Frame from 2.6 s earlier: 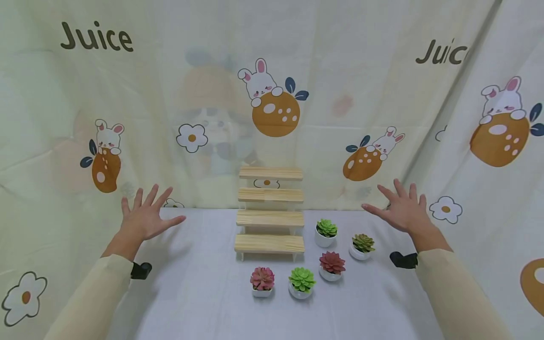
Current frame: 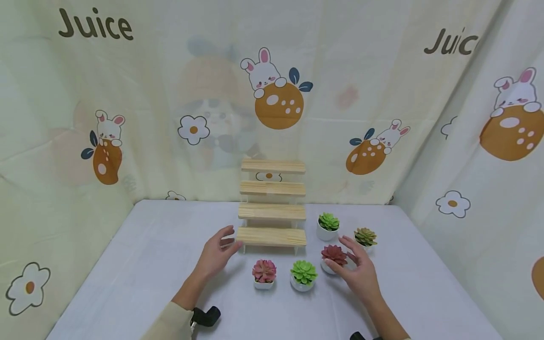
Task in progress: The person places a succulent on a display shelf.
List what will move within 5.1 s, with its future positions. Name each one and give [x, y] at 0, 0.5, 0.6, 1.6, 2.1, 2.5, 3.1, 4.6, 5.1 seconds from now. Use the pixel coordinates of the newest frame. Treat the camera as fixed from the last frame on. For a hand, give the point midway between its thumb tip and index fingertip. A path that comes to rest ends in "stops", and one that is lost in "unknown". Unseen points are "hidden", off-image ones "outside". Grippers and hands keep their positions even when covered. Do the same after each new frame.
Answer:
dark red succulent in round white pot: [333, 260] [333, 260] [333, 260] [334, 259] [333, 259] [332, 258] [328, 247] [298, 202] [288, 190]
right hand: [340, 246] [341, 248] [340, 248] [336, 254] [335, 254] [335, 254] [331, 243] [303, 203] [295, 191]

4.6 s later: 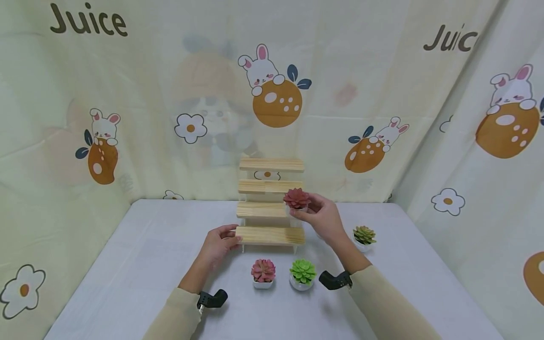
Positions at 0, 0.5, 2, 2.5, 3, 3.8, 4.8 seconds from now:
dark red succulent in round white pot: [297, 201] [287, 189] [261, 155] [259, 154] stops
right hand: [302, 202] [293, 190] [269, 158] [266, 156] [266, 156] [268, 157] [300, 183]

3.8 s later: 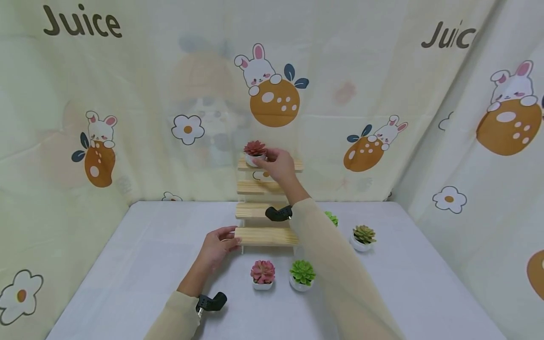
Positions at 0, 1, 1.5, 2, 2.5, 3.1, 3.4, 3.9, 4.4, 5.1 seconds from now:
olive green succulent in round white pot: [363, 238] [363, 238] [363, 238] [363, 238] [363, 238] [364, 238] [364, 238] [364, 239] [362, 236] [350, 223]
right hand: [266, 157] [299, 184] [321, 204] [349, 228] [371, 232] [372, 236] [369, 237] [369, 237] [366, 233] [356, 222]

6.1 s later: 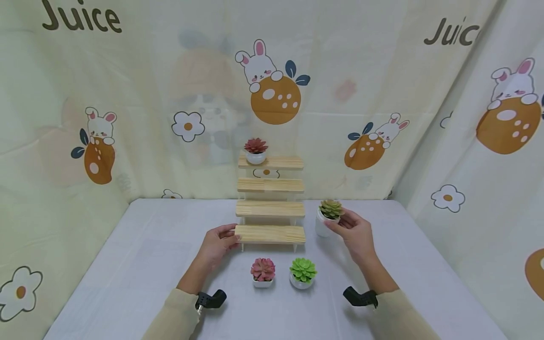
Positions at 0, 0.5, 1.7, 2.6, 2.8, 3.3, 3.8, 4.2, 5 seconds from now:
olive green succulent in round white pot: [330, 212] [320, 205] [304, 177] [296, 156] [292, 153] stops
right hand: [337, 213] [327, 205] [311, 177] [303, 158] [300, 154] [298, 152] [298, 152] [296, 153] [314, 157]

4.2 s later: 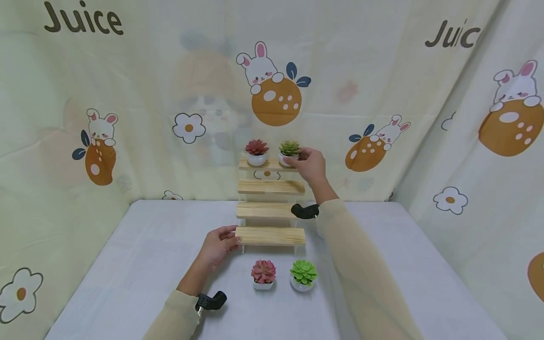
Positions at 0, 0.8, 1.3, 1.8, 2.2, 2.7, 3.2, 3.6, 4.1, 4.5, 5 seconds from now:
green succulent in taller white pot: [327, 225] [327, 225] [327, 225] [327, 225] [327, 225] [329, 224] [329, 224] [329, 226] [326, 223] [322, 215] [316, 206]
right hand: [297, 155] [315, 158] [327, 180] [334, 198] [336, 209] [335, 216] [333, 220] [333, 221] [330, 218] [327, 211] [322, 203]

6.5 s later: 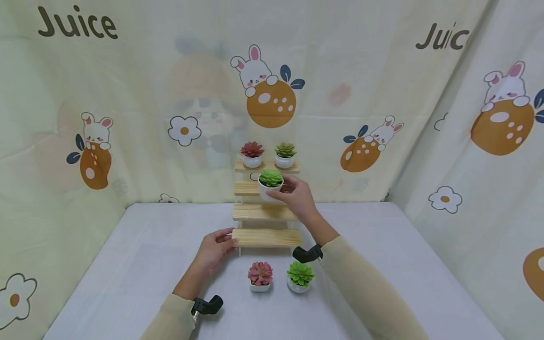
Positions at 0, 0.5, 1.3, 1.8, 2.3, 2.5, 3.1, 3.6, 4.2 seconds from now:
green succulent in taller white pot: [270, 185] [261, 181] [255, 178] stops
right hand: [279, 183] [270, 180] [265, 176] [264, 177] [268, 180] [276, 181] [298, 210] [306, 242] [307, 267]

